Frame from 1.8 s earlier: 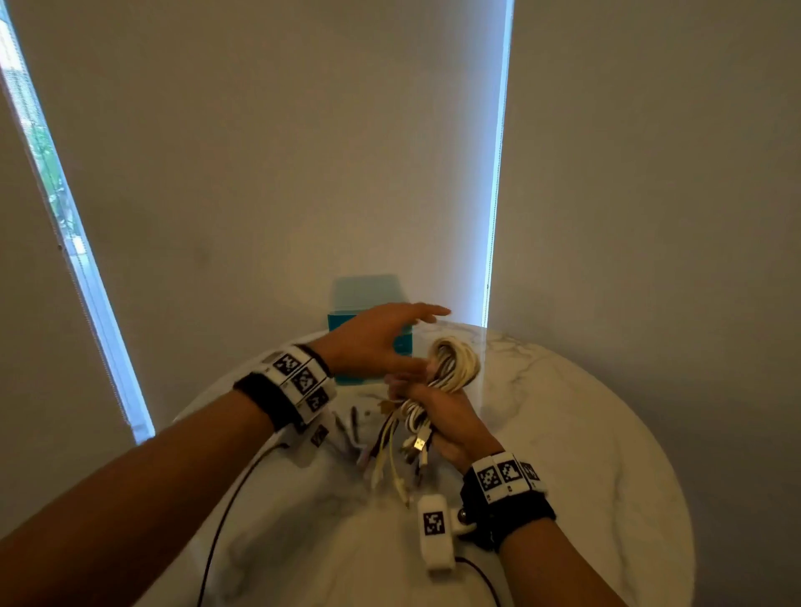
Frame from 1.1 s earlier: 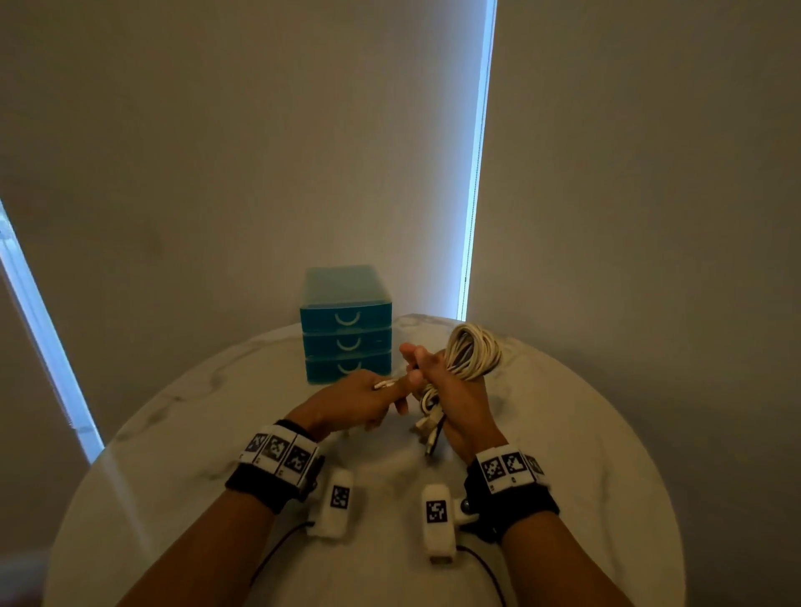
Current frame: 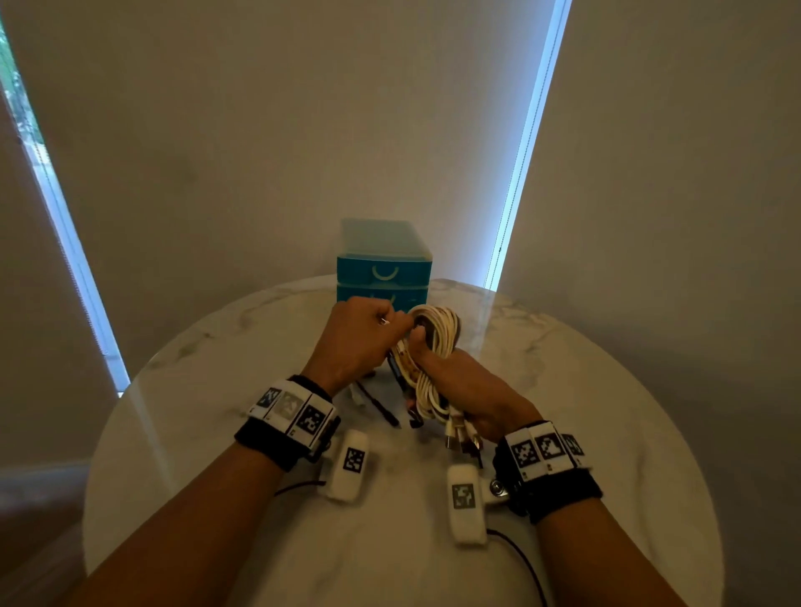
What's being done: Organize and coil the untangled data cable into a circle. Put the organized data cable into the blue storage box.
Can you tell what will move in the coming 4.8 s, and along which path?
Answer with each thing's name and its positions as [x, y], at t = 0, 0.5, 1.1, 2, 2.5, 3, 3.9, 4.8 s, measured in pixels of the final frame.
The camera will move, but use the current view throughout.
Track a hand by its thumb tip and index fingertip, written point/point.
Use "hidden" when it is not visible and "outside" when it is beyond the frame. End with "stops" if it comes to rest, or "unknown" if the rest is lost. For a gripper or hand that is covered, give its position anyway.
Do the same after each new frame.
bundle of white and black data cables: [428, 357] [431, 366] [424, 364] [452, 349] [440, 353] [441, 357] [444, 331] [464, 326]
blue drawer with white handle: [384, 272] [384, 272] [384, 272] [384, 272] [384, 272] [384, 272] [396, 267] [397, 298]
left hand: [406, 315]/[380, 339] [415, 316]/[417, 343] [411, 312]/[413, 340] [423, 330]/[417, 332] [405, 326]/[410, 313] [415, 323]/[434, 332] [381, 294]/[388, 267] [362, 282]/[379, 251]
right hand: [410, 326]/[401, 373] [406, 395]/[409, 388] [389, 379]/[401, 375] [420, 352]/[432, 367] [402, 366]/[411, 375] [401, 362]/[408, 379] [426, 311]/[414, 305] [444, 305]/[419, 311]

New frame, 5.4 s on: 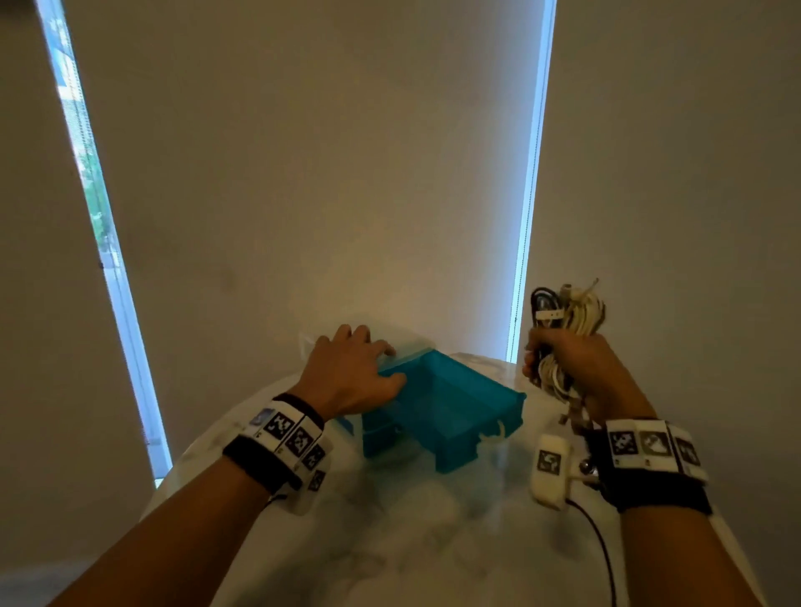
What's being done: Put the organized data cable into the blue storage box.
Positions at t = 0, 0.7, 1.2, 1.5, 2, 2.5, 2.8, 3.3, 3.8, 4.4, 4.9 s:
bundle of white and black data cables: [563, 338] [425, 380] [444, 387] [441, 391] [450, 389] [450, 389] [436, 388] [438, 391] [431, 382] stops
blue drawer with white handle: [448, 405] [448, 405] [448, 405] [448, 405] [448, 405] [448, 405] [448, 405] [448, 405] [448, 405] [450, 426] [437, 421]
left hand: [400, 377]/[390, 354] [402, 311]/[405, 333] [408, 344]/[404, 335] [407, 334]/[402, 333] [421, 350]/[408, 335] [432, 357]/[413, 337] [432, 357]/[418, 336] [419, 360]/[414, 336] [413, 377]/[419, 336] [422, 371]/[420, 336] [426, 367]/[421, 337]
right hand: [528, 349]/[525, 352] [407, 400]/[434, 390] [406, 356]/[451, 366] [403, 350]/[444, 363] [419, 346]/[447, 353] [432, 352]/[444, 344] [425, 379]/[440, 350] [418, 366]/[430, 351] [412, 387]/[415, 364] [412, 416]/[422, 361] [419, 449]/[411, 369]

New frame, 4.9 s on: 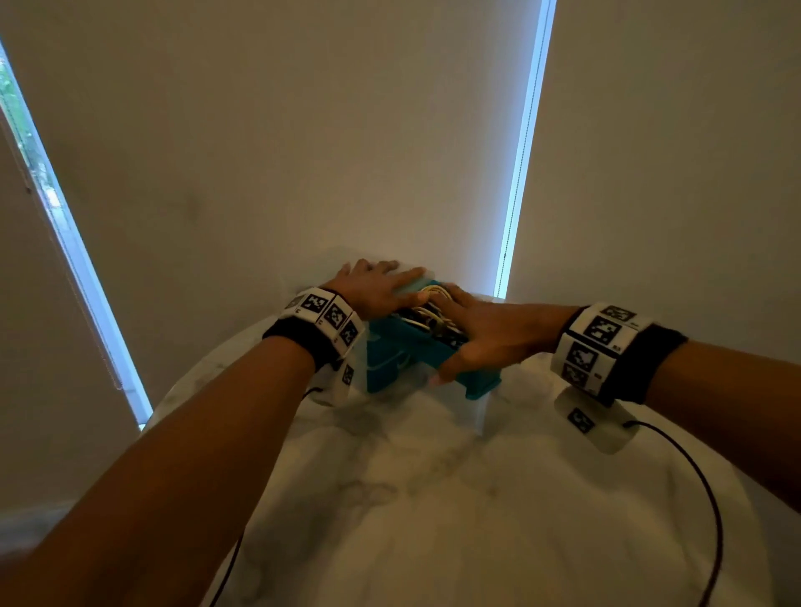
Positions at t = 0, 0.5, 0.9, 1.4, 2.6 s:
bundle of white and black data cables: [432, 315] [429, 301] [419, 299] [415, 299] [412, 297]
blue storage box with drawers: [376, 343] [368, 340] [369, 341] [364, 337] [400, 310]
blue drawer with white handle: [444, 350] [436, 334] [444, 332] [434, 325] [398, 321]
left hand: [428, 297]/[419, 268] [412, 290]/[412, 266] [419, 285]/[410, 266] [412, 289]/[412, 267] [385, 294]/[399, 264]
right hand: [428, 379]/[413, 299] [427, 356]/[421, 283] [442, 374]/[416, 309] [413, 366]/[419, 314] [410, 323]/[410, 298]

